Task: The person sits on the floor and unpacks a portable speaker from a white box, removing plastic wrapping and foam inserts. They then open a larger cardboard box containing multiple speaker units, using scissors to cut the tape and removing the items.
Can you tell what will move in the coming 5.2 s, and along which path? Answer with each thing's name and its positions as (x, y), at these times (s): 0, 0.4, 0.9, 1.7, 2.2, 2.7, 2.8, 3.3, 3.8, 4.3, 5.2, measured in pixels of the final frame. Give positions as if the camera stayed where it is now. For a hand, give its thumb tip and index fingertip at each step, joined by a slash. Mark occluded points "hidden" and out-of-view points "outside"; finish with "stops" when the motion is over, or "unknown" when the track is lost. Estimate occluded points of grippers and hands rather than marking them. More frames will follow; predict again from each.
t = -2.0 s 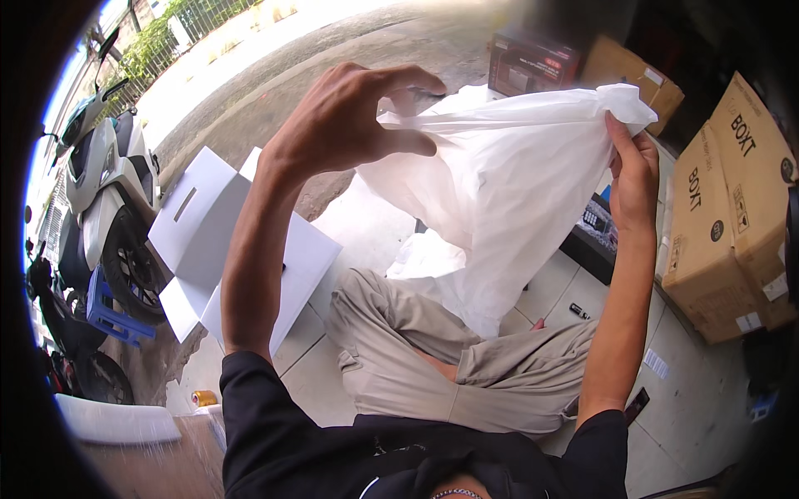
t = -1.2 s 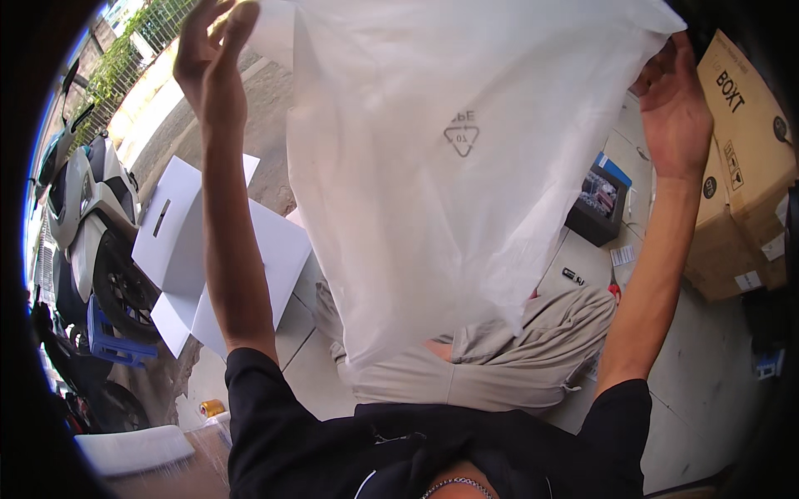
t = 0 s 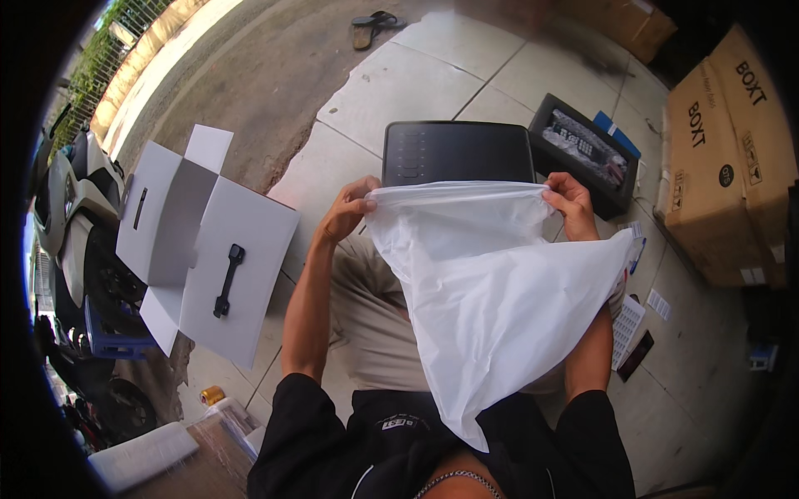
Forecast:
white plastic bag: (487, 287) (479, 237) (481, 222) (487, 196) (470, 186) (461, 173) (461, 172) (458, 182) (459, 192) (474, 200) (459, 190)
black portable speaker: (457, 156) (457, 156) (457, 156) hidden hidden hidden hidden hidden (460, 185) (464, 210) (461, 230)
left hand: (379, 201)/(376, 199) (378, 137)/(382, 142) (382, 136)/(395, 146) (392, 176)/(390, 169) (378, 182)/(392, 177) (379, 174)/(386, 170) (379, 175)/(387, 171) (382, 170)/(389, 167) (388, 174)/(395, 172) (387, 185)/(399, 191) (393, 220)/(388, 204)
right hand: (545, 195)/(545, 181) (534, 137)/(536, 133) (522, 133)/(523, 132) (528, 179)/(523, 174) (530, 177)/(523, 171) (530, 180)/(530, 173) (531, 179)/(529, 171) (534, 172)/(526, 167) (530, 182)/(518, 179) (553, 206)/(535, 215) (543, 187)/(527, 210)

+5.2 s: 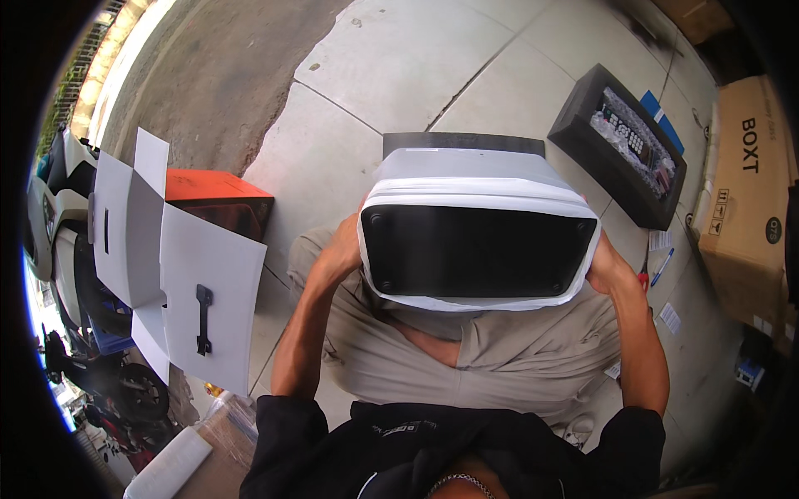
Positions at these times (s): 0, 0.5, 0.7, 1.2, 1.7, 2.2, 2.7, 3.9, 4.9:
white plastic bag: (477, 185) (479, 220) (487, 191) (492, 176) (489, 185) (502, 189) (493, 183) (476, 227) (179, 335)
black portable speaker: (477, 243) (481, 162) (478, 185) (478, 185) (478, 185) (478, 185) (485, 180) (476, 225) (205, 335)
left hand: (390, 222)/(384, 194) (394, 157)/(378, 177) (236, 121)/(265, 108) (314, 109)/(299, 96) (429, 155)/(426, 139) (490, 193)/(484, 138) (458, 189)/(439, 143) (348, 194)/(377, 181) (124, 437)/(120, 348)
right hand: (585, 197)/(557, 210) (573, 167)/(571, 174) (710, 177)/(685, 161) (658, 127)/(654, 116) (565, 169)/(572, 115) (515, 146)/(528, 152) (498, 168)/(531, 170) (606, 192)/(562, 178) (335, 159)/(336, 112)

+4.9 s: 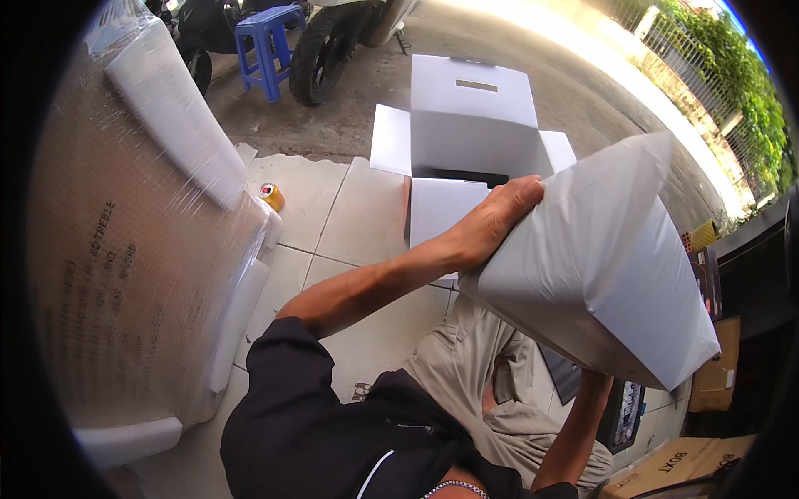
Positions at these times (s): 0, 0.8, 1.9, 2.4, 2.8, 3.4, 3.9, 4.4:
white plastic bag: (599, 268) (478, 142) (483, 174) (483, 173) (482, 168) (518, 198) stops
black portable speaker: (593, 281) (475, 151) (479, 180) (479, 181) hidden hidden hidden hidden
black foam tray with remote and accessories: (624, 415) (624, 415) (624, 415) (624, 415) (624, 415) (617, 407) (610, 406) (682, 354)
left hand: (544, 183)/(551, 184) (422, 106)/(432, 112) (444, 166)/(419, 160) (445, 159)/(426, 151) (439, 169)/(424, 138) (479, 218)/(476, 191) (603, 275)/(600, 265) (677, 299)/(664, 283)
right hand: (622, 301)/(620, 286) (504, 162)/(499, 158) (510, 153)/(499, 162) (516, 142)/(502, 153) (526, 178)/(531, 176) (620, 438)/(624, 450) (597, 447)/(592, 447) (668, 420)/(669, 410)

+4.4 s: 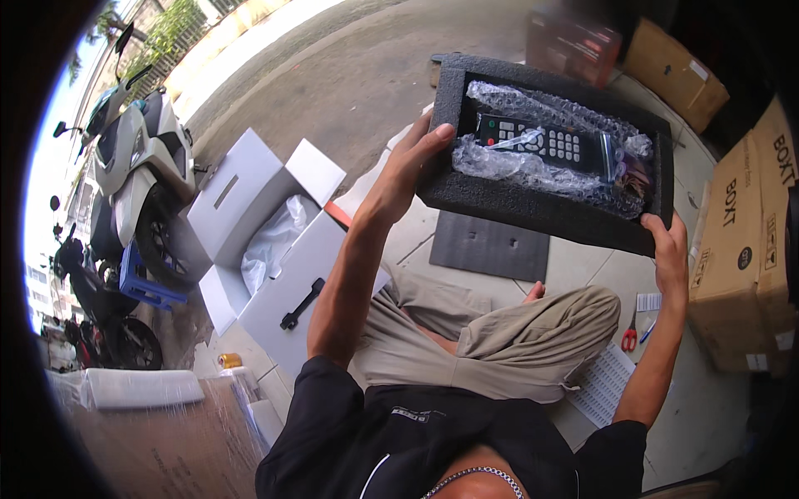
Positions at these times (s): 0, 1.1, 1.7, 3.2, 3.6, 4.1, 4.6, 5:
black foam tray with remote and accessories: (549, 152) (243, 245) (269, 244) (252, 251) (252, 251) (252, 251) (252, 251) hidden
flat black foam sheet: (489, 247) (489, 247) (489, 247) (497, 240) (499, 157) (247, 179) (142, 272) (243, 248)
blue booklet: (654, 213) (654, 213) (654, 213) (590, 243) (649, 189) (620, 132) (264, 235) hidden
left hand: (441, 129)/(448, 119) (220, 277)/(209, 272) (250, 270)/(231, 270) (474, 240)/(476, 209) (459, 183)/(447, 169) (247, 228)/(231, 217) (170, 311)/(164, 302) (277, 272)/(269, 251)
right hand: (647, 215)/(641, 199) (309, 197)/(303, 165) (322, 208)/(314, 181) (605, 242)/(617, 234) (671, 202)/(670, 196) (658, 152)/(655, 149) (286, 198)/(297, 190) (520, 121)/(534, 123)

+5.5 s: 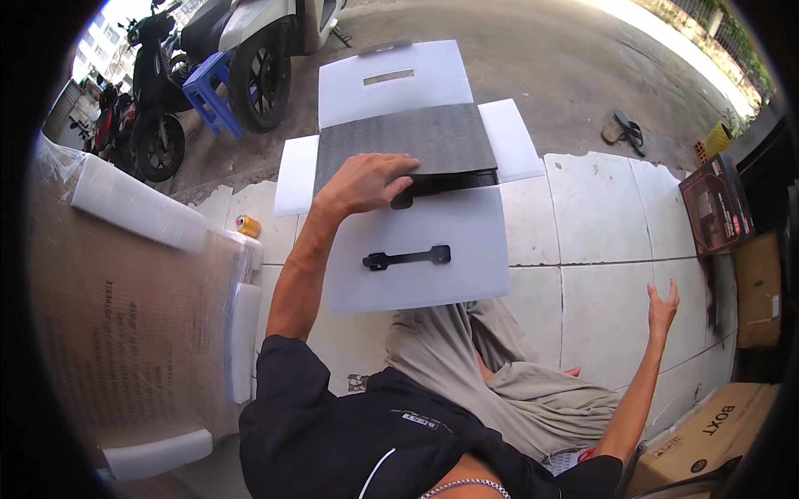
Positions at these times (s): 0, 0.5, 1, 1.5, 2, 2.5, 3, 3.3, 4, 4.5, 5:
speaker box with white flaps and black handle: (412, 200) (412, 200) (406, 195) (400, 197) (403, 191) (404, 167) (407, 171) (402, 173) (406, 169) (413, 173) (421, 187)
flat black foam sheet: (407, 147) (396, 138) (391, 153) (365, 155) (365, 155) hidden hidden hidden hidden hidden hidden
left hand: (408, 178)/(412, 159) (399, 92)/(402, 84) (443, 182)/(443, 132) (419, 151)/(407, 110) (321, 204)/(334, 189) (336, 158)/(312, 138) (339, 201)/(329, 171) (373, 212)/(358, 199) (403, 219)/(395, 200) (394, 209)/(397, 193) (385, 186)/(383, 175)
right hand: (652, 286)/(673, 279) (512, 206)/(546, 169) (511, 202)/(542, 154) (509, 185)/(480, 183) (507, 213)/(483, 188) (479, 164)/(506, 129) (490, 167)/(508, 155) (466, 194)/(482, 167) (452, 211)/(444, 190) (439, 209)/(433, 189) (580, 376)/(591, 370)

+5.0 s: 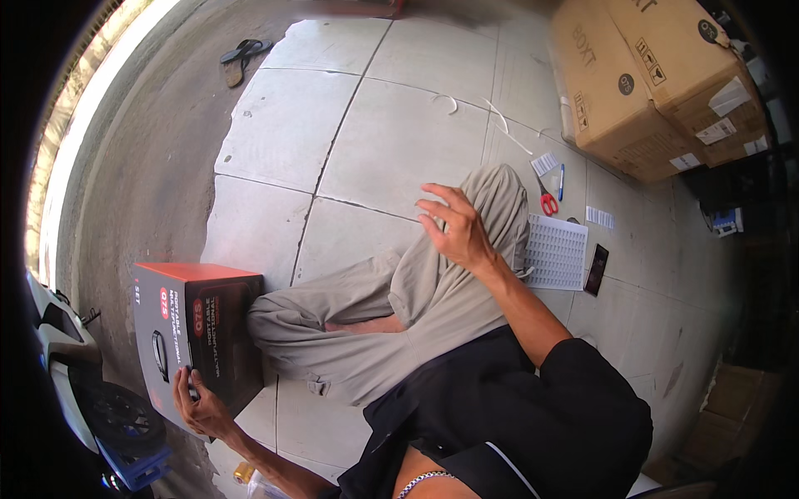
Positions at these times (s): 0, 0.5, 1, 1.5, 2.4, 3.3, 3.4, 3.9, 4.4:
speaker box with white flaps and black handle: (200, 337) (200, 337) (200, 337) (200, 337) (200, 337) (200, 337) (200, 337) (195, 339) (180, 324)
small sheet of barcode stickers: (544, 163) (544, 163) (549, 154) (553, 146) (541, 169) (553, 166) (553, 166) hidden hidden
single barcode label: hidden hidden hidden hidden hidden (437, 185) (410, 195) (206, 281) (142, 354)
left hand: (192, 375)/(185, 372) (217, 299)/(209, 299) (300, 244)/(287, 237) (525, 183)/(517, 162) (499, 187)/(501, 179) (423, 201)/(412, 193) (399, 216)/(387, 205) (207, 405)/(186, 410) (149, 390)/(143, 384)
right hand: (430, 220)/(428, 205) (544, 180)/(552, 180) (527, 163)/(550, 166) (525, 169)/(518, 161) (518, 173)/(517, 159) (467, 176)/(463, 145) (431, 183)/(427, 150) (229, 274)/(207, 249) (148, 345)/(137, 334)

